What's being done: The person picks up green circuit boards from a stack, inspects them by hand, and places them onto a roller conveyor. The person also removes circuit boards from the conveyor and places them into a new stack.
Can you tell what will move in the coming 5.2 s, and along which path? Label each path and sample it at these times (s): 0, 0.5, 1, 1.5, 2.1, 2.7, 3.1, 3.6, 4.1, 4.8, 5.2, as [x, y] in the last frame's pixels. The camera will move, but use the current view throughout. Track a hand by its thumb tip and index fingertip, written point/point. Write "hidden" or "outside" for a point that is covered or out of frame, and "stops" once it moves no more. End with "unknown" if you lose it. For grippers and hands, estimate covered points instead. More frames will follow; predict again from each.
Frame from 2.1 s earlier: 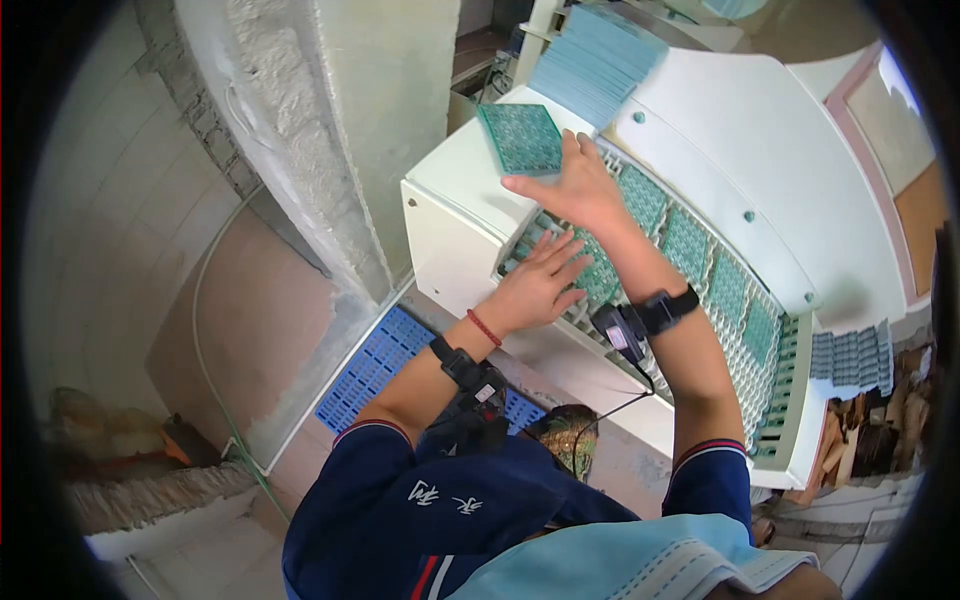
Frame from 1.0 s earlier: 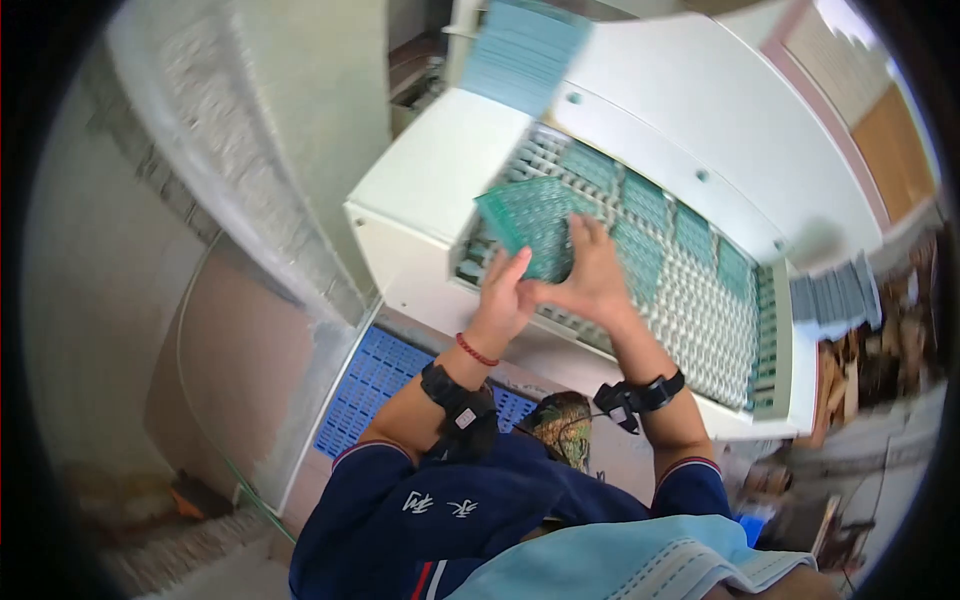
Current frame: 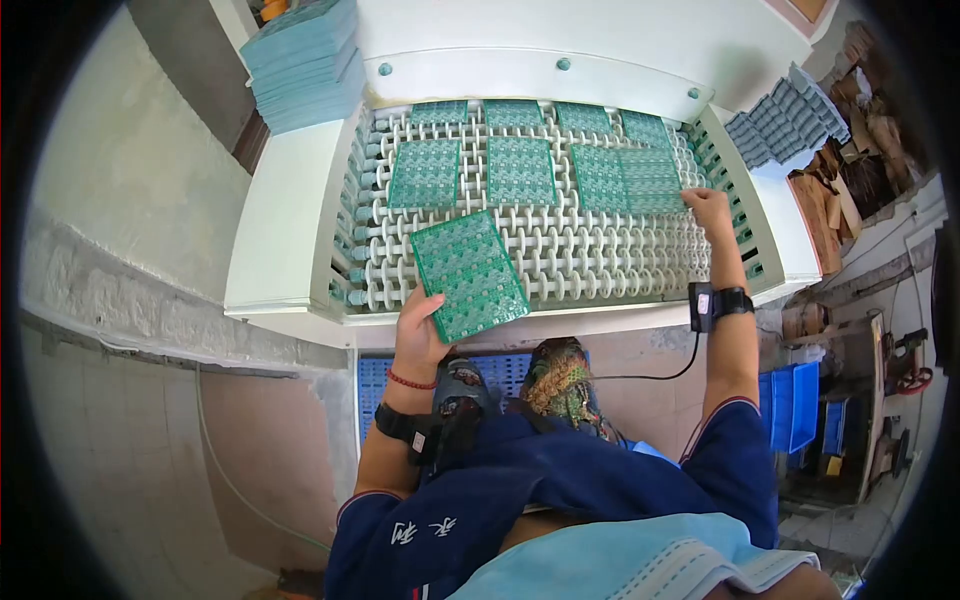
small stack of green circuit boards: [470, 274] [476, 276] [429, 309] [396, 339] [443, 322] [470, 311] [473, 322] [437, 332] [427, 353] [469, 327] [460, 334]
green circuit board: hidden hidden [484, 276] [422, 185] stops
green circuit board: hidden hidden hidden [418, 245] [525, 154] stops
green circuit board: hidden hidden hidden hidden [609, 224] [591, 193] stops
green circuit board: hidden hidden hidden hidden hidden [640, 217] [655, 140] stops
green circuit board: hidden hidden hidden hidden hidden hidden hidden [523, 286] [438, 164] stops
green circuit board: hidden hidden hidden hidden hidden hidden hidden hidden hidden [480, 316] [602, 238]
left hand: [438, 294]/[455, 261] [450, 295]/[460, 263] [413, 317]/[422, 293] [371, 356]/[381, 325] [406, 344]/[426, 308] [431, 325]/[455, 296] [439, 338]/[456, 308] [414, 343]/[430, 315] [384, 371]/[412, 339] [443, 340]/[456, 313] [437, 348]/[446, 322]
right hand: [682, 193]/[685, 198] [598, 240]/[600, 237] [545, 274]/[549, 284] [468, 241]/[476, 252] [649, 230]/[655, 233] [680, 240]/[674, 243] [662, 246]/[668, 241] [560, 298]/[560, 303] [479, 273]/[479, 276] [522, 329]/[521, 331] [639, 259]/[634, 267]

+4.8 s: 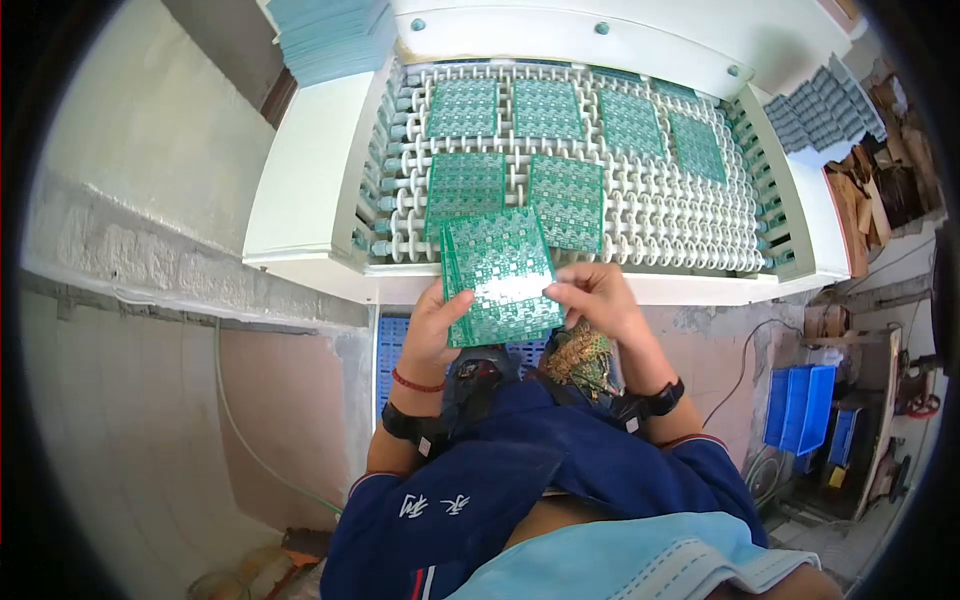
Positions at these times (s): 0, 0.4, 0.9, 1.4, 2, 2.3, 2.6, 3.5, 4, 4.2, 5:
small stack of green circuit boards: [495, 280] [485, 287] [488, 298] [487, 305] [500, 271] hidden hidden hidden hidden hidden hidden
green circuit board: [507, 273] [636, 204] [649, 195] [644, 172] [650, 130] stops
green circuit board: hidden hidden [719, 214] [720, 147] stops
green circuit board: hidden hidden hidden hidden hidden [456, 239] [458, 226] [467, 126] stops
green circuit board: hidden hidden hidden hidden hidden [571, 237] [572, 228] [556, 104] stops
left hand: [468, 293]/[483, 266] [460, 301]/[472, 275] [456, 309]/[472, 286] [445, 315]/[470, 290] [471, 279]/[482, 262] [440, 241]/[411, 216] [495, 266]/[484, 219] outside outside outside/[299, 2] outside
right hand: [551, 287]/[549, 289] [673, 228]/[667, 236] [750, 229]/[755, 228] [649, 213]/[657, 192] [558, 299]/[558, 306] [611, 270]/[608, 280] [613, 269]/[629, 258] [709, 228]/[710, 236] stops

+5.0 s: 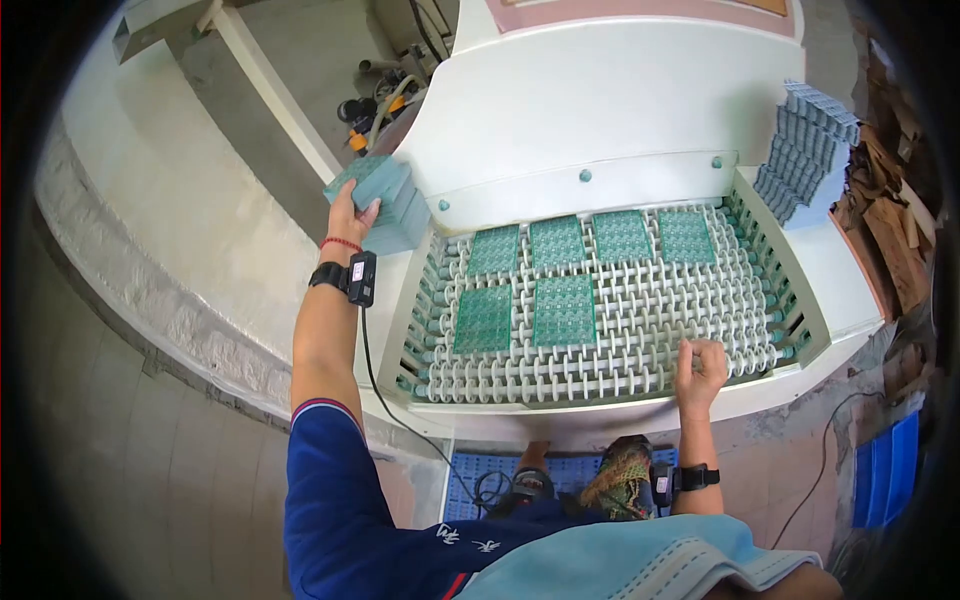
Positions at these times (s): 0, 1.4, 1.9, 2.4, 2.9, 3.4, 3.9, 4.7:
thick stack of green circuit boards: [365, 183] [367, 351] stops
small stack of green circuit boards: hidden hidden [404, 348] [501, 380] [496, 367] [496, 371] [502, 372] [466, 423]
green circuit board: hidden hidden hidden [477, 381] [596, 261] [546, 245] stops
green circuit board: hidden hidden hidden hidden hidden [561, 306] [671, 244] [615, 232]
left hand: [353, 178]/[358, 185] [323, 393]/[311, 382] [377, 422]/[351, 394] [484, 398]/[494, 371] [475, 386]/[485, 361] [475, 386]/[489, 365] [479, 392]/[490, 368] [439, 428]/[468, 406]
right hand: [689, 343]/[692, 351] [377, 352]/[410, 347] [420, 337]/[435, 348] [546, 386]/[561, 393] [645, 270]/[665, 273] [601, 298]/[605, 306] [681, 258]/[692, 257] [513, 342]/[521, 353]

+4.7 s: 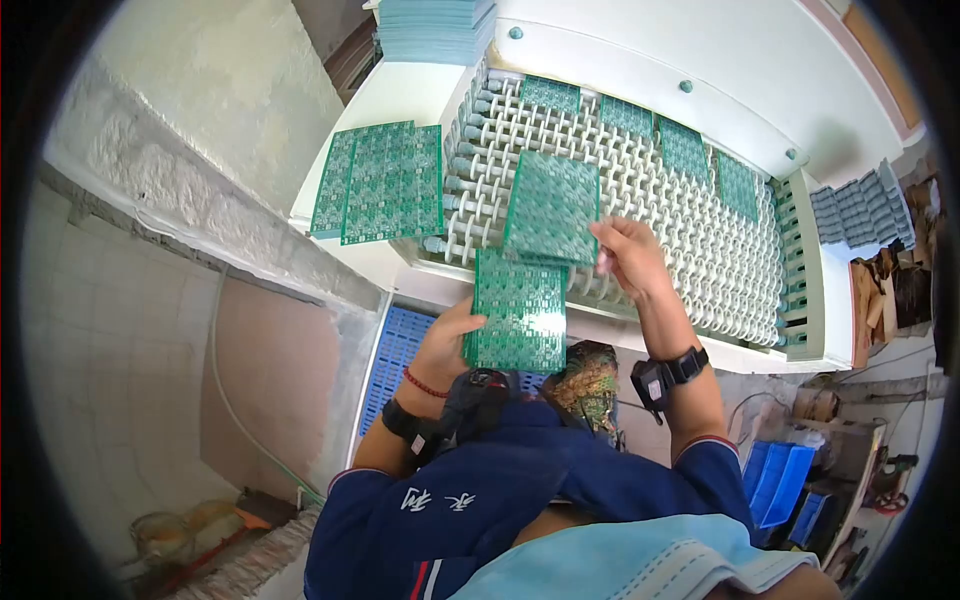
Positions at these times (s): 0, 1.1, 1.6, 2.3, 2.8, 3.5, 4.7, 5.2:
small stack of green circuit boards: [518, 312] [566, 291] [543, 296] [483, 310] [492, 322] [553, 303] [539, 314] [547, 288]
green circuit board: [554, 207] [596, 115] stops
green circuit board: hidden [714, 231] [711, 206] stops
green circuit board: hidden hidden [755, 255] [765, 229] stops
green circuit board: hidden hidden hidden [620, 262] [552, 112] stops
green circuit board: hidden hidden hidden hidden [586, 246] [631, 239] [634, 206] [630, 136]
green circuit board: hidden hidden hidden hidden hidden [675, 268] [694, 163] [694, 163]
left hand: [485, 313]/[516, 287] [540, 295]/[554, 272] [502, 308]/[527, 281] [436, 320]/[470, 294] [453, 331]/[476, 305] [532, 311]/[542, 286] [500, 324]/[522, 301] [519, 300]/[531, 279]
right hand: [593, 225]/[595, 241] [722, 255]/[715, 262] [766, 280]/[771, 281] [649, 287]/[645, 300] [622, 264]/[615, 268] [709, 293]/[701, 297] [619, 256]/[636, 231] [607, 308]/[605, 311]

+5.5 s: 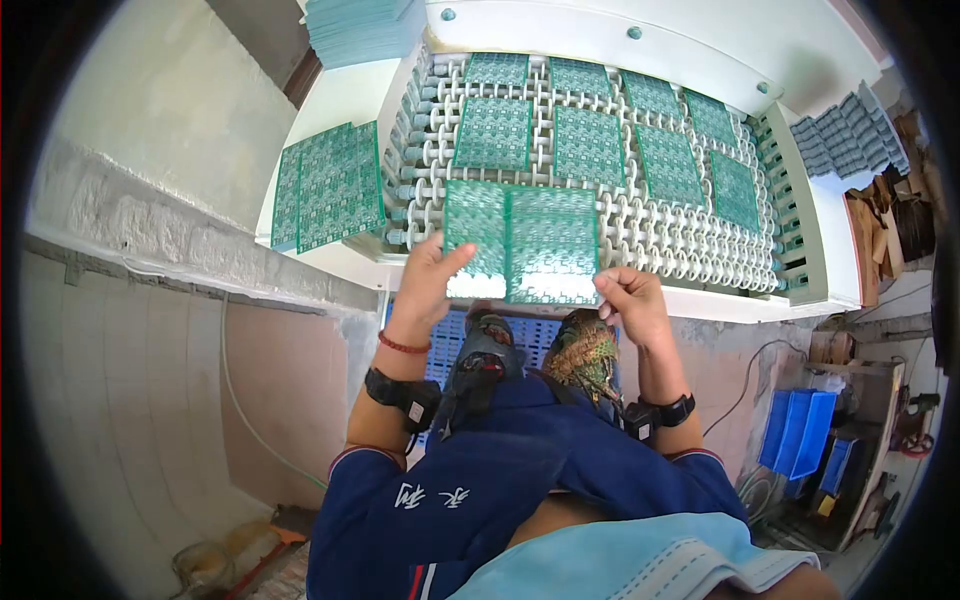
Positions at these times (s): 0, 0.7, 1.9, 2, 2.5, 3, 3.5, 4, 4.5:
green circuit board: [477, 238] [485, 214] [454, 163] stops
green circuit board: [552, 244] [578, 82] stops
green circuit board: hidden [677, 242] [658, 134] [655, 120] stops
green circuit board: hidden hidden [669, 190] [731, 213] [715, 129] stops
small stack of green circuit boards: hidden hidden hidden hidden hidden [326, 179] [503, 233] [494, 271] [482, 281]
left hand: [469, 247]/[477, 231] [487, 254]/[474, 215] [294, 248]/[271, 229] [295, 247]/[272, 230] [297, 246]/[265, 240] [334, 256]/[289, 242] [416, 278]/[449, 242] [467, 286]/[480, 251] [454, 288]/[465, 258]
right hand: [597, 278]/[593, 286] [714, 278]/[715, 285] [715, 227]/[708, 226] [763, 245]/[757, 247] [629, 211]/[635, 202] [356, 175]/[377, 184] [550, 254]/[548, 257] [549, 300]/[554, 304] [546, 291]/[551, 299]

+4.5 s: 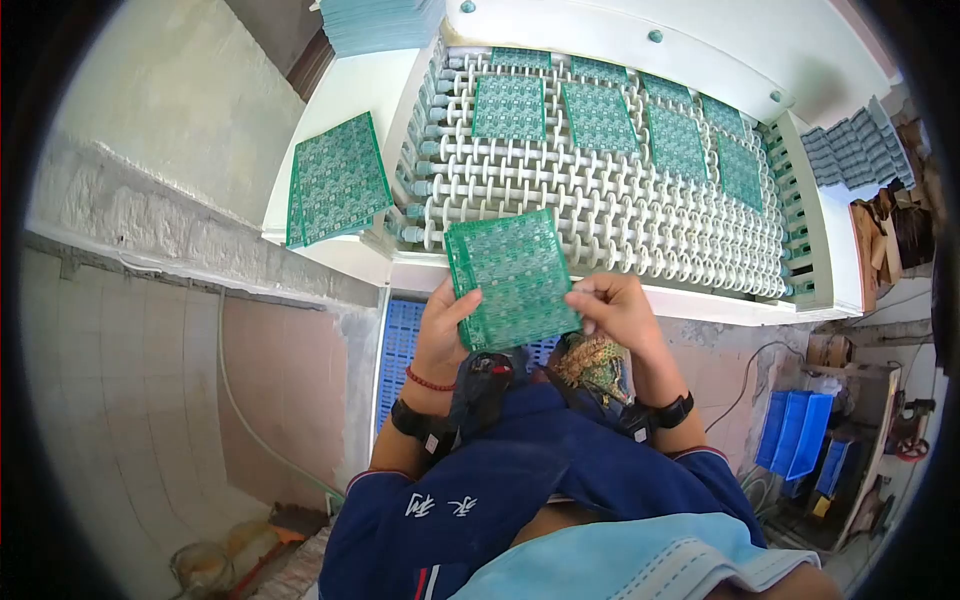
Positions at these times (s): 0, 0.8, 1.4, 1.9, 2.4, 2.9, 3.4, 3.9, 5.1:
small stack of green circuit boards: [506, 283] [476, 303] [537, 273] [545, 276] [507, 286] [533, 284] [549, 268] hidden hidden
green circuit board: [522, 276] [535, 128] stops
green circuit board: hidden [554, 189] [631, 160] stops
green circuit board: hidden hidden [633, 232] [709, 187] stops
green circuit board: hidden hidden hidden hidden hidden hidden hidden [514, 227] [515, 181]
green circuit board: hidden hidden hidden hidden hidden hidden hidden [623, 235] [630, 196]
green circuit board: hidden hidden hidden hidden hidden hidden hidden [675, 246] [706, 217]
left hand: [477, 290]/[488, 260] [430, 316]/[456, 280] [509, 272]/[519, 245] [513, 280]/[522, 253] [449, 281]/[487, 263] [489, 282]/[510, 262] [511, 262]/[518, 241] [522, 255]/[513, 213] [516, 233]/[493, 195]
right hand: [571, 295]/[575, 303] [591, 211]/[586, 217] [653, 252]/[645, 261] [654, 264]/[654, 259] [773, 242]/[771, 244] [600, 303]/[598, 296] [595, 293]/[593, 299] [710, 265]/[705, 274] [605, 239]/[622, 208]

